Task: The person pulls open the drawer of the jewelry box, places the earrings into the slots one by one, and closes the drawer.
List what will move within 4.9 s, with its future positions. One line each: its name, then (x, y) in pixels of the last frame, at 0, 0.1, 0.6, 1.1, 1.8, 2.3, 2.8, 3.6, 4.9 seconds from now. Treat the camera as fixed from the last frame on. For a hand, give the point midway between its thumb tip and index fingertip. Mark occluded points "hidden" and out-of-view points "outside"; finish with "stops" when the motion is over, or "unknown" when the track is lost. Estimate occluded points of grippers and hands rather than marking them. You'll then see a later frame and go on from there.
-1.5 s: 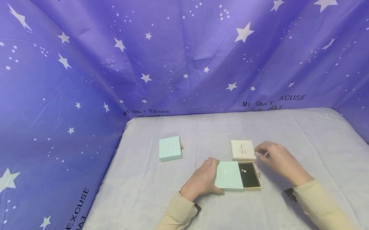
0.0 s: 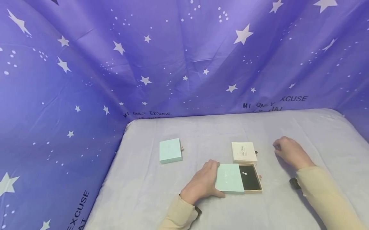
small pearl earring: hidden hidden hidden hidden (275, 147) (278, 147) (272, 149) (262, 151) (248, 168)
right hand: (281, 149) (281, 149) (282, 148) (282, 148) (282, 148) (285, 148) (281, 148) (268, 153) (256, 170)

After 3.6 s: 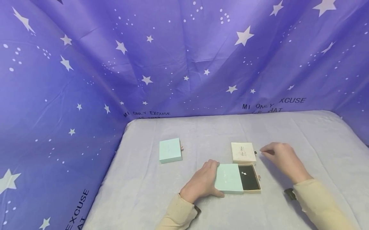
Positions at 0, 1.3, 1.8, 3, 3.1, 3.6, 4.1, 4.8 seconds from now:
small pearl earring: (261, 151) (248, 167) (246, 176) (245, 183) (245, 183) hidden hidden (245, 183)
right hand: (267, 153) (255, 170) (252, 178) (253, 186) (252, 186) (255, 186) (253, 187) (251, 182)

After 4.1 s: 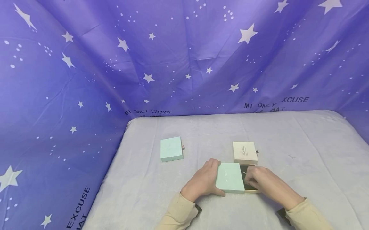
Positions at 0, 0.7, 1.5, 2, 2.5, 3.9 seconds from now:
right hand: (254, 186) (253, 182) (266, 173) (264, 176) (264, 179) (260, 180)

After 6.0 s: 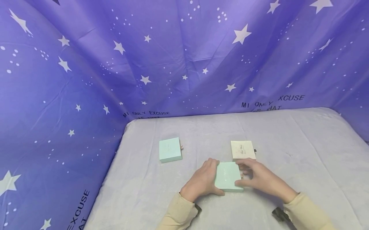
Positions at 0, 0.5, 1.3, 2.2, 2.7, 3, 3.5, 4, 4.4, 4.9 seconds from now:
mint green drawer jewelry box: (229, 176) (228, 176) (228, 176) (226, 174) (217, 163) (213, 157) (209, 151) stops
left hand: (227, 179) (227, 180) (228, 180) (226, 178) (218, 167) (213, 159) (210, 151) stops
right hand: (240, 174) (239, 176) (239, 176) (237, 175) (230, 164) (225, 157) (221, 151) stops

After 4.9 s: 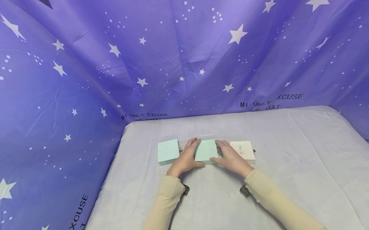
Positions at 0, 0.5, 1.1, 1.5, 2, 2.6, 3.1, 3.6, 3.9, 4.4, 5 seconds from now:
pale aqua drawer jewelry box: (168, 151) (168, 151) (168, 151) (168, 151) (169, 151) (169, 151) (169, 151) (168, 151) (167, 151) (171, 151) (176, 155)
left hand: (208, 152) (205, 152) (190, 152) (180, 152) (172, 152) (171, 152) (171, 152) (170, 153) (169, 153) (174, 154) (179, 158)
right hand: (218, 150) (214, 148) (199, 150) (189, 152) (182, 154) (182, 153) (182, 154) (180, 153) (180, 153) (184, 155) (191, 159)

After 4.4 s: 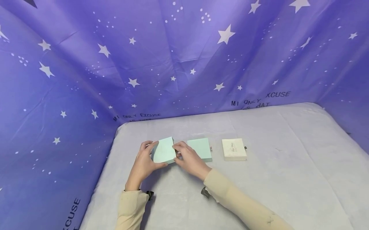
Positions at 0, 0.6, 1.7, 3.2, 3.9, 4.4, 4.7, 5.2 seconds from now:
pale aqua drawer jewelry box: (164, 151) (169, 154) (188, 162) (203, 175) stops
left hand: (167, 153) (172, 157) (190, 165) (206, 178) stops
right hand: (177, 154) (184, 158) (203, 167) (220, 180) (219, 179) (219, 173) (220, 173) (220, 177)

